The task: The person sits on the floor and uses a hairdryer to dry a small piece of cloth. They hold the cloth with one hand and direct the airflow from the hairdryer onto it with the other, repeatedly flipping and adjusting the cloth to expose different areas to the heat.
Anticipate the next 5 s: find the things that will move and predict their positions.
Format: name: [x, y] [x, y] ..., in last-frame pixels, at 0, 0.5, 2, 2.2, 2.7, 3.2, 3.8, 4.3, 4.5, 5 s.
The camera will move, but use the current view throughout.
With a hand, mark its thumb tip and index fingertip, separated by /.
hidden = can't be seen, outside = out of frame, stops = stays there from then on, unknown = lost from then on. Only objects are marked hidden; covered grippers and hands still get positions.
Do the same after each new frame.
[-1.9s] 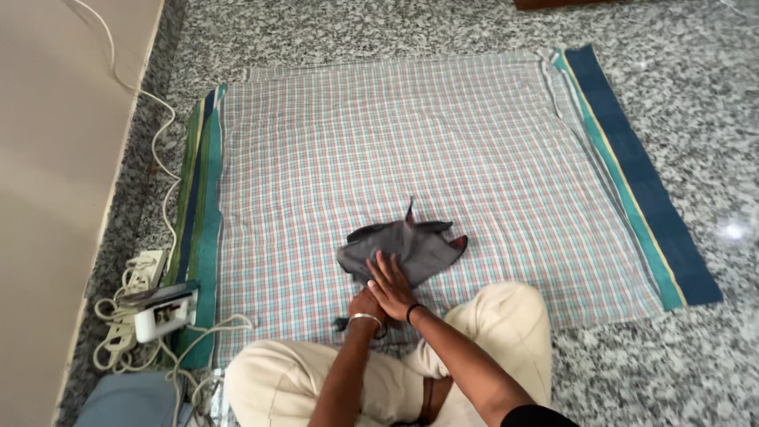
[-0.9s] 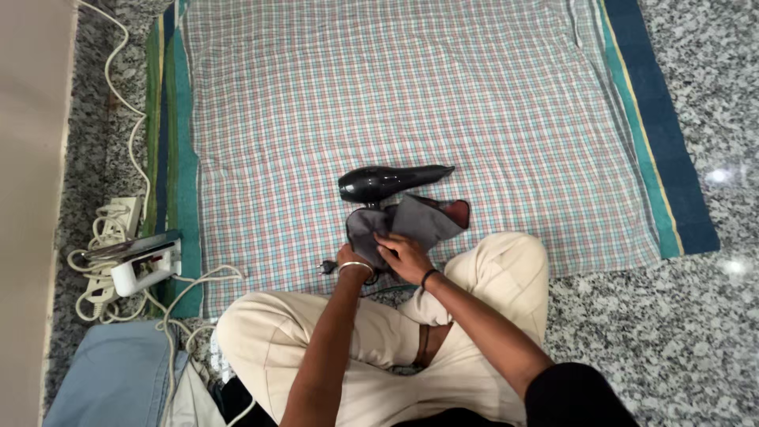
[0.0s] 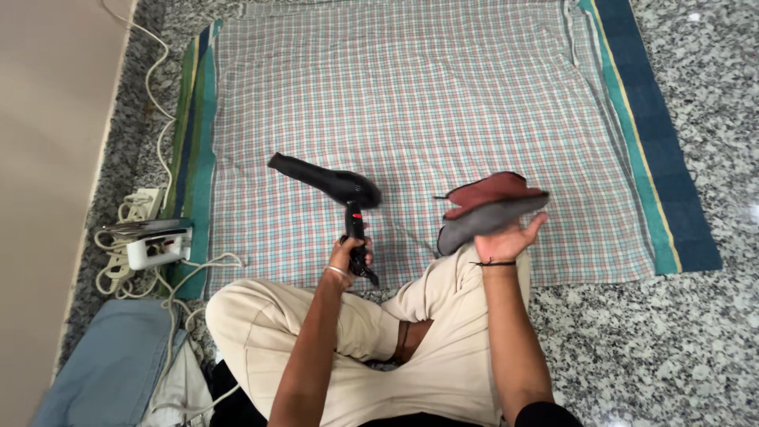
black hairdryer: [344, 191] [375, 199] [372, 207] [376, 208] [380, 197] [383, 215] [381, 209] [376, 207] [382, 217] [386, 218]
small grey and maroon cloth: [490, 210] [515, 184] [414, 195] [414, 195] [411, 213] [412, 204] [413, 206] [413, 209] [407, 202] [407, 199]
left hand: [358, 241]/[364, 230] [387, 242]/[368, 238] [389, 248]/[374, 235] [390, 249]/[374, 236] [374, 256]/[363, 235] [385, 253]/[369, 241] stops
right hand: [547, 220]/[507, 184] [555, 201]/[527, 161] [318, 187]/[334, 188] [318, 189]/[327, 178] [403, 237]/[391, 220] [360, 188]/[344, 166] [384, 232]/[375, 207] [368, 224]/[362, 199] [365, 197]/[347, 176] [375, 214]/[364, 193]

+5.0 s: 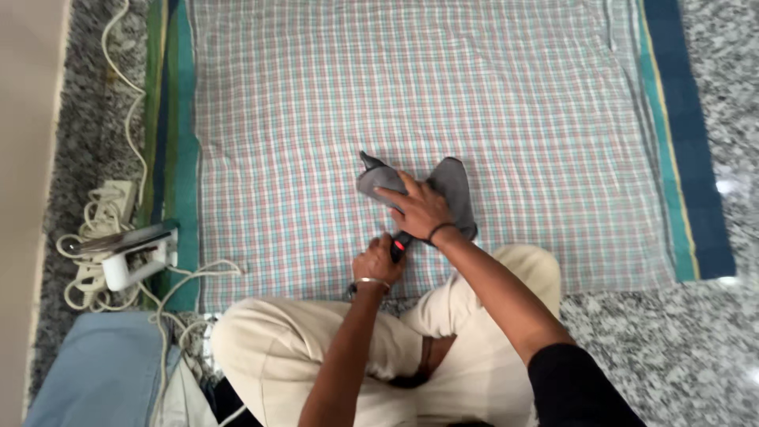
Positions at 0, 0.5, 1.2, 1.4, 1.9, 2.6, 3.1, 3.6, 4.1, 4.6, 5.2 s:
black hairdryer: [403, 216] [404, 216] [387, 242] [383, 238] [376, 230] [411, 214] [430, 195] [366, 201] [394, 207] stops
small grey and maroon cloth: [425, 193] [509, 217] [405, 196] [391, 192] [375, 216] [399, 246] [419, 226] [401, 268] [516, 238] [551, 175] [506, 181]
left hand: [403, 254]/[387, 241] [414, 269]/[401, 262] [403, 266]/[399, 269] [402, 263]/[399, 266] [398, 256]/[397, 251] [417, 270]/[386, 240] [402, 258]/[402, 236] [365, 238]/[403, 228] [398, 249]/[388, 234] [396, 236]/[378, 245] [401, 251]/[378, 239]
right hand: [392, 213]/[381, 190] [574, 229]/[543, 192] [376, 270]/[350, 262] [341, 218]/[310, 203] [367, 225]/[396, 191] [395, 241]/[403, 237] [419, 210]/[415, 209] [398, 294]/[401, 258] [571, 234]/[545, 212] [508, 185]/[524, 180] [491, 198]/[483, 181]

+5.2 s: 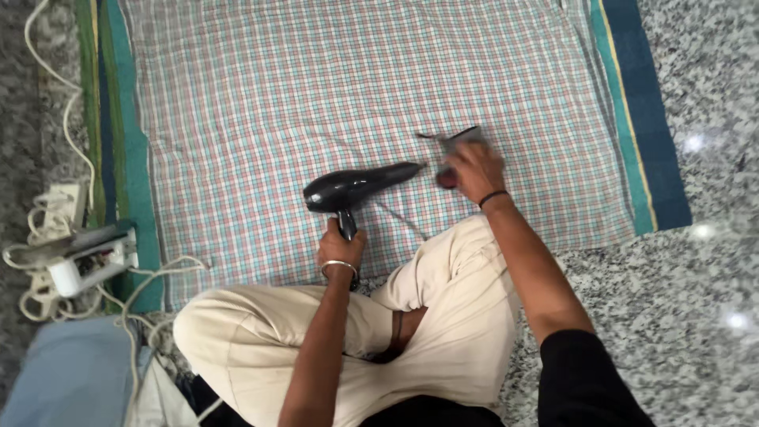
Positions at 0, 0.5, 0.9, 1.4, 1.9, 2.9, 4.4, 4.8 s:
black hairdryer: [349, 191] [352, 195] [352, 197] [355, 196] [365, 190] [384, 177] [385, 161] [385, 208]
small grey and maroon cloth: [463, 154] [529, 157] [529, 157] [529, 157] [529, 157] [529, 157] [529, 157] [517, 143]
left hand: [364, 234]/[341, 225] [363, 237]/[341, 226] [362, 240]/[341, 230] [363, 241]/[345, 232] [375, 236]/[350, 218] [365, 228]/[358, 188] [369, 209]/[358, 179] [359, 224]/[359, 211]
right hand: [451, 173]/[442, 156] [419, 161]/[419, 164] [417, 163]/[420, 175] [420, 168]/[424, 177] [435, 160]/[429, 168] [426, 96]/[402, 88] [503, 81]/[473, 67] [491, 158]/[503, 145]

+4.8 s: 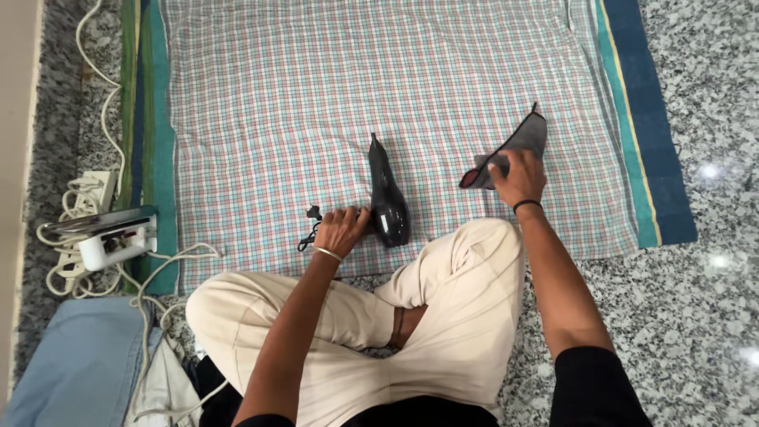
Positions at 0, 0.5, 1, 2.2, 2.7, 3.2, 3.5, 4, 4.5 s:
small grey and maroon cloth: [515, 152] [504, 154] [504, 154] [504, 154] [504, 154] [504, 154] [504, 154] [395, 213] [359, 143]
left hand: [359, 222]/[360, 210] [363, 223]/[362, 214] [363, 221]/[361, 217] [362, 224]/[364, 216] [366, 229]/[368, 222] [366, 229]/[368, 222] [361, 225]/[363, 218] [376, 241]/[363, 220] [376, 245]/[362, 225]
right hand: [490, 166]/[502, 154] [376, 137]/[390, 147] [366, 144]/[376, 145] [361, 139]/[367, 155] [369, 143]/[372, 148] [367, 144]/[376, 152] [440, 159]/[462, 136] [389, 214]/[396, 191] [338, 171]/[335, 137]

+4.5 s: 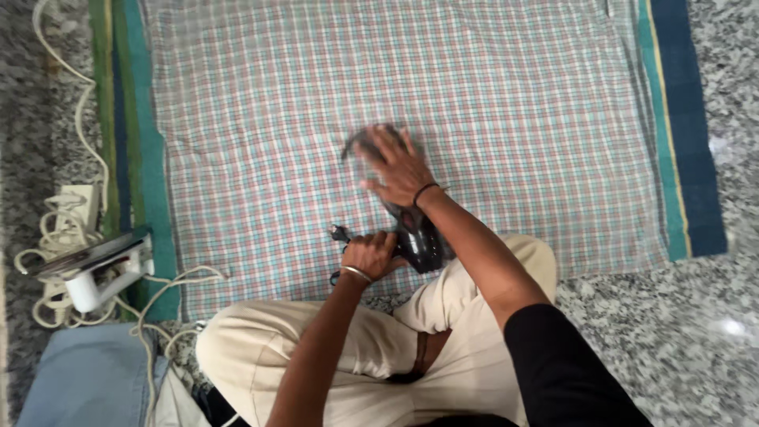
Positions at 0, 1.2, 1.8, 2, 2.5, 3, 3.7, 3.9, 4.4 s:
black hairdryer: [413, 237] [413, 230] [358, 207] [346, 197] [348, 191] [352, 196] [380, 208] [376, 207] [384, 181]
small grey and maroon cloth: [389, 160] [392, 156] [512, 263] [538, 240] [327, 226] [474, 200] [505, 195] stops
left hand: [404, 262]/[388, 240] [404, 257]/[389, 239] [380, 237]/[376, 228] [315, 231]/[365, 226] [337, 214]/[353, 207] [380, 234]/[343, 222] [387, 252]/[363, 230] [385, 249]/[359, 230] [329, 227]/[308, 225]
right hand: [363, 187]/[357, 149] [381, 175]/[376, 154] [521, 227]/[512, 204] [544, 220]/[536, 182] [332, 243]/[314, 225] [475, 198]/[473, 185] [430, 180]/[433, 198] [428, 203]/[434, 194] [441, 179]/[446, 163]

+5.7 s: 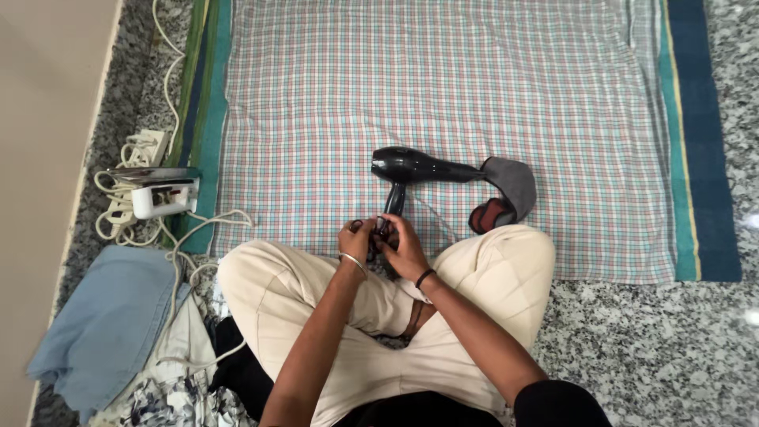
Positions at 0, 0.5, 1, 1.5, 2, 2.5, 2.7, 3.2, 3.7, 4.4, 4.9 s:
black hairdryer: [408, 168] [407, 170] [405, 171] [403, 172] [410, 170] [408, 172] [412, 167] [413, 177] [408, 181] [397, 182] [396, 189]
small grey and maroon cloth: [509, 191] [509, 191] [509, 191] [509, 191] [509, 191] [509, 191] [509, 191] [498, 193] [464, 198] [468, 208] [517, 192]
left hand: [373, 221]/[369, 227] [369, 213]/[368, 221] [362, 216]/[365, 211] [372, 223]/[371, 230] [379, 213]/[382, 225] [390, 221]/[384, 224] [378, 218]/[376, 223] [376, 211]/[363, 223] [392, 219]/[369, 202] [390, 229]/[368, 220] [391, 236]/[370, 229]
right hand: [384, 246]/[385, 220] [387, 240]/[394, 215] [386, 250]/[385, 230] [391, 228]/[397, 217] [384, 237]/[384, 223] [386, 239]/[382, 220] [394, 237]/[390, 221] [504, 191]/[520, 176] [476, 190]/[476, 186] [488, 201]/[488, 191] [520, 191]/[551, 175]

